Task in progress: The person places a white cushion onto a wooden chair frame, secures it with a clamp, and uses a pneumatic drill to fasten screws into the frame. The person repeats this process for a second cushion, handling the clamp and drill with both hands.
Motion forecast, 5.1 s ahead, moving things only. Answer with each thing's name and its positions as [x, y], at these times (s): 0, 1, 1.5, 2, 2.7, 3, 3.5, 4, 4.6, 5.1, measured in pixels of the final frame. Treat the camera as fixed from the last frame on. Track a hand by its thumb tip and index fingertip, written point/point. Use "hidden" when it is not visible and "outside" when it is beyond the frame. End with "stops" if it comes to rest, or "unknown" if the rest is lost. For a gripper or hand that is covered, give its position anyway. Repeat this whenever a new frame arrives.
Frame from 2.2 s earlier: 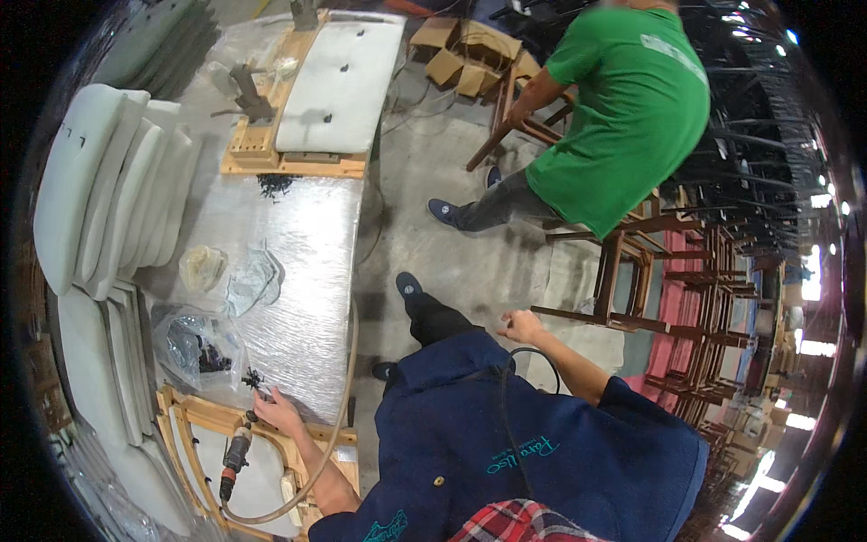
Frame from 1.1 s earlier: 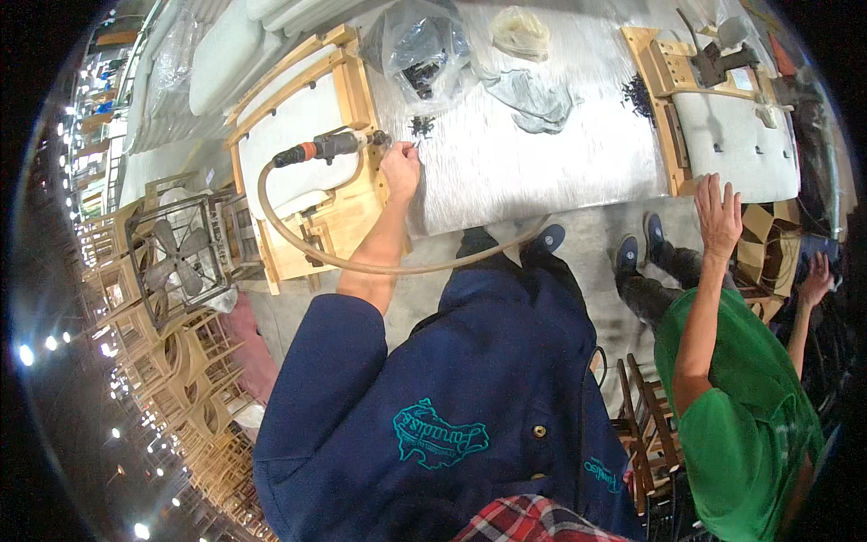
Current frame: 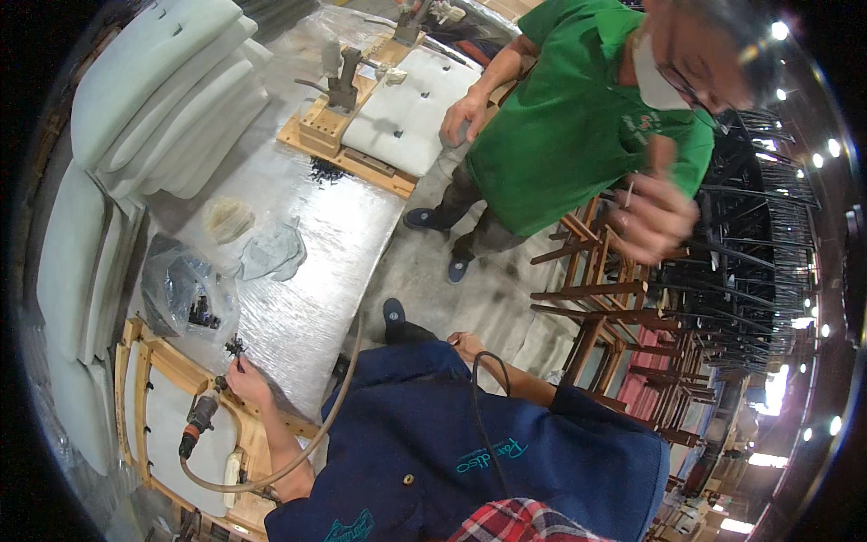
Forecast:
left hand: [241, 356]/[234, 359] [245, 355]/[239, 354] [250, 354]/[247, 351] [282, 405]/[266, 397] [262, 487]/[257, 484] [248, 498]/[242, 496] [263, 510]/[261, 508] [267, 497]/[265, 495] [216, 492]/[209, 488] [198, 462]/[177, 459]
right hand: [440, 349]/[448, 343] [449, 393]/[454, 391] [439, 406]/[443, 403] [396, 412]/[398, 408] [342, 449]/[340, 430] [326, 455]/[326, 441] [265, 342]/[261, 324] [268, 321]/[271, 313] [289, 354]/[291, 345] [279, 404]/[283, 387]

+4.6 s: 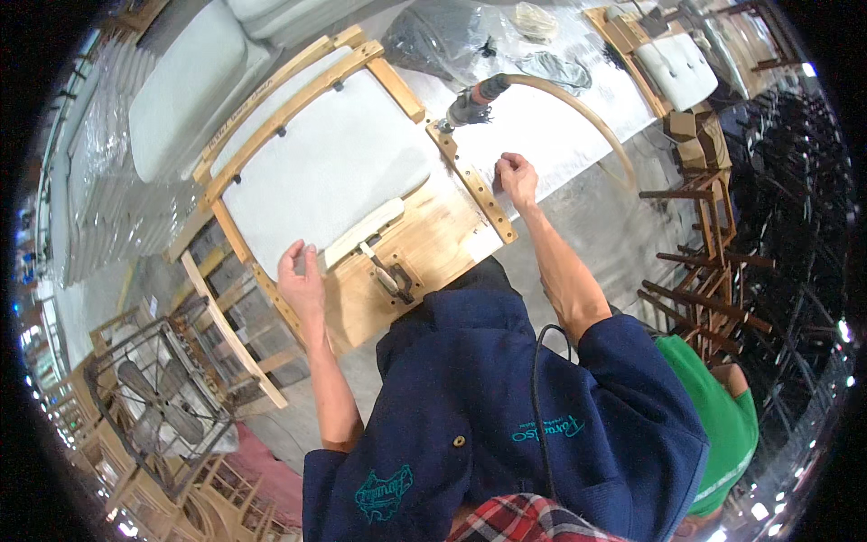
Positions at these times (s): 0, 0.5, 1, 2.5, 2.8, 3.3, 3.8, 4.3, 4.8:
metal toggle clamp with padded bar: [387, 275] [387, 275] [387, 275] [387, 275] [380, 284] [384, 279] [384, 285] [391, 291] [387, 296]
left hand: [310, 248]/[299, 243] [300, 213]/[271, 201] [310, 215]/[278, 203] [342, 279]/[339, 272] [335, 273]/[333, 266] [380, 283]/[379, 272] [449, 307]/[440, 300] [455, 308]/[433, 298] [372, 269]/[349, 257]
right hand: [501, 160]/[500, 157] [467, 194]/[478, 183] [499, 119]/[505, 114] [373, 243]/[375, 255] [366, 283]/[385, 306] [375, 335]/[387, 330] [382, 339]/[380, 323] [392, 341]/[385, 325] [400, 294]/[393, 278]

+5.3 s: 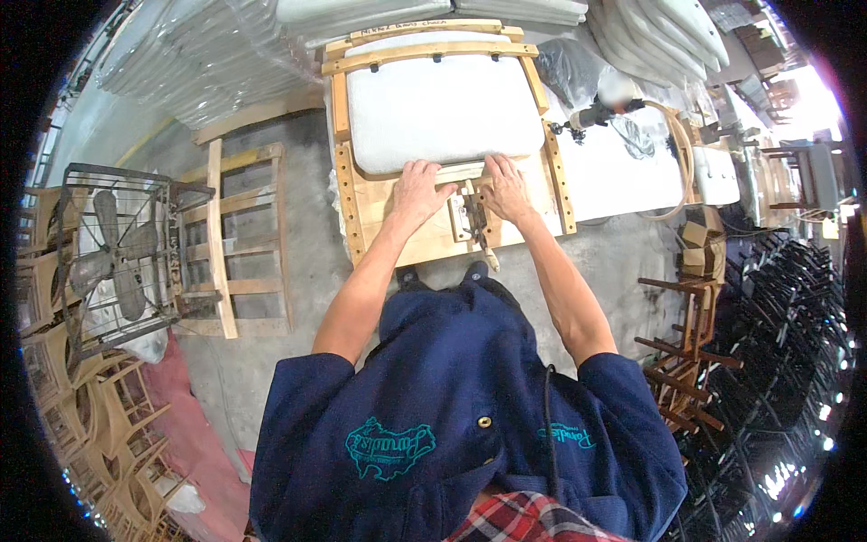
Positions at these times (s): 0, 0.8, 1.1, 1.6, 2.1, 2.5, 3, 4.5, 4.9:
white seat cushion with three black clips: [442, 104] [444, 105] [443, 101] [449, 107] [436, 116] [452, 150] [440, 155] [443, 148] [463, 160]
left hand: [451, 189]/[436, 167] [365, 148]/[355, 157] [362, 143]/[343, 153] [355, 136]/[336, 159] [368, 133]/[355, 155] [382, 182]/[367, 202] [390, 123]/[376, 110] [384, 162]/[356, 157] [354, 187]/[361, 186]
right hand: [483, 187]/[487, 157] [520, 125]/[534, 140] [514, 117]/[527, 141] [519, 114]/[532, 134] [523, 104]/[540, 124] [542, 149]/[563, 159] [508, 106]/[513, 102] [543, 147]/[557, 153] [544, 167]/[546, 172]

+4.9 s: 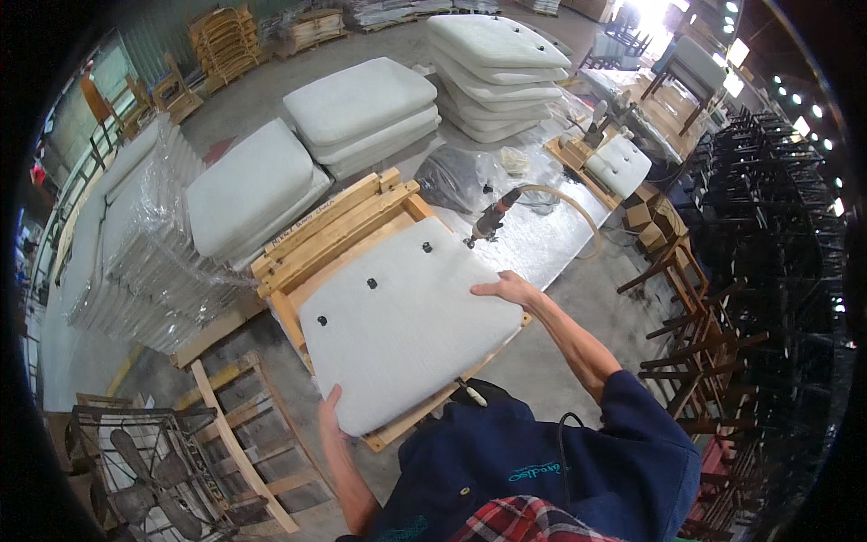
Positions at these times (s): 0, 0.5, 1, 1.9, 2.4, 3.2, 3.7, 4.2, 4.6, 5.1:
white seat cushion with three black clips: [406, 325] [427, 188] [690, 85] [518, 21] stops
left hand: [336, 386]/[341, 379] [217, 299]/[227, 268] unknown
right hand: [471, 291]/[478, 288] [625, 269]/[580, 235] [737, 127]/[716, 77] [510, 70]/[509, 75] [526, 125]/[523, 126] [483, 245]/[475, 240] [484, 236]/[477, 234] [454, 208]/[441, 190] [445, 199]/[436, 184] [441, 195]/[435, 181]

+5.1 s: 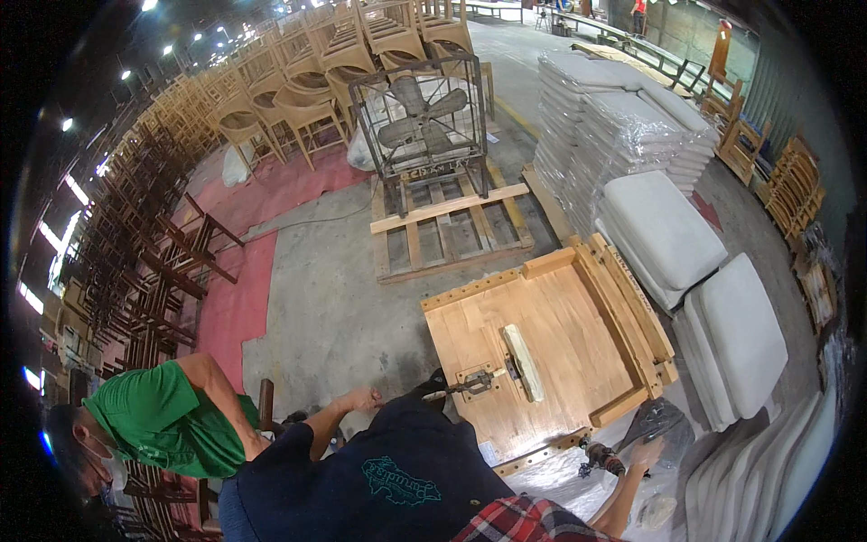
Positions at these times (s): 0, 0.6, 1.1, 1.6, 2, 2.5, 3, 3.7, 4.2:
small black plastic clip: hidden hidden hidden hidden hidden [490, 359] [484, 333] [482, 341] [473, 340]
small black plastic clip: hidden hidden hidden hidden [532, 373] [477, 329] [504, 336] [509, 360] [557, 506]
left hand: [387, 406]/[381, 405] [389, 414]/[383, 412] [386, 405]/[381, 402] [447, 331]/[447, 331] [509, 318]/[511, 339] [494, 332]/[501, 344] [483, 296]/[502, 320] [489, 321]/[495, 331] [479, 333]/[486, 338]
right hand: [650, 440]/[666, 435] [653, 443]/[662, 445] [645, 466]/[656, 466] [685, 505]/[692, 506] [534, 373]/[538, 367] [475, 331]/[481, 329] [501, 331]/[508, 334] [507, 359]/[513, 357] [569, 510]/[568, 508]

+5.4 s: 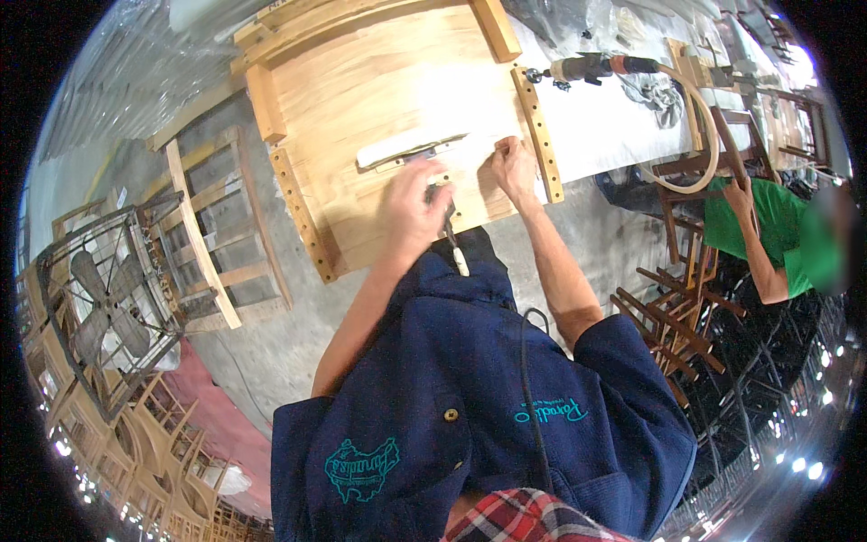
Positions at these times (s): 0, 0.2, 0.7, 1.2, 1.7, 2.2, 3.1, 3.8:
plain white seat cushion: outside outside outside outside outside hidden [287, 121] [386, 145]
left hand: [447, 186]/[437, 169] [343, 183]/[329, 175] [324, 178]/[285, 185] [332, 187]/[293, 195] [335, 182]/[297, 189] [317, 166]/[283, 178] [145, 207]/[161, 161] [261, 129]/[288, 122]
right hand: [495, 151]/[499, 147] [508, 146]/[507, 137] [480, 4]/outside outside outside unknown

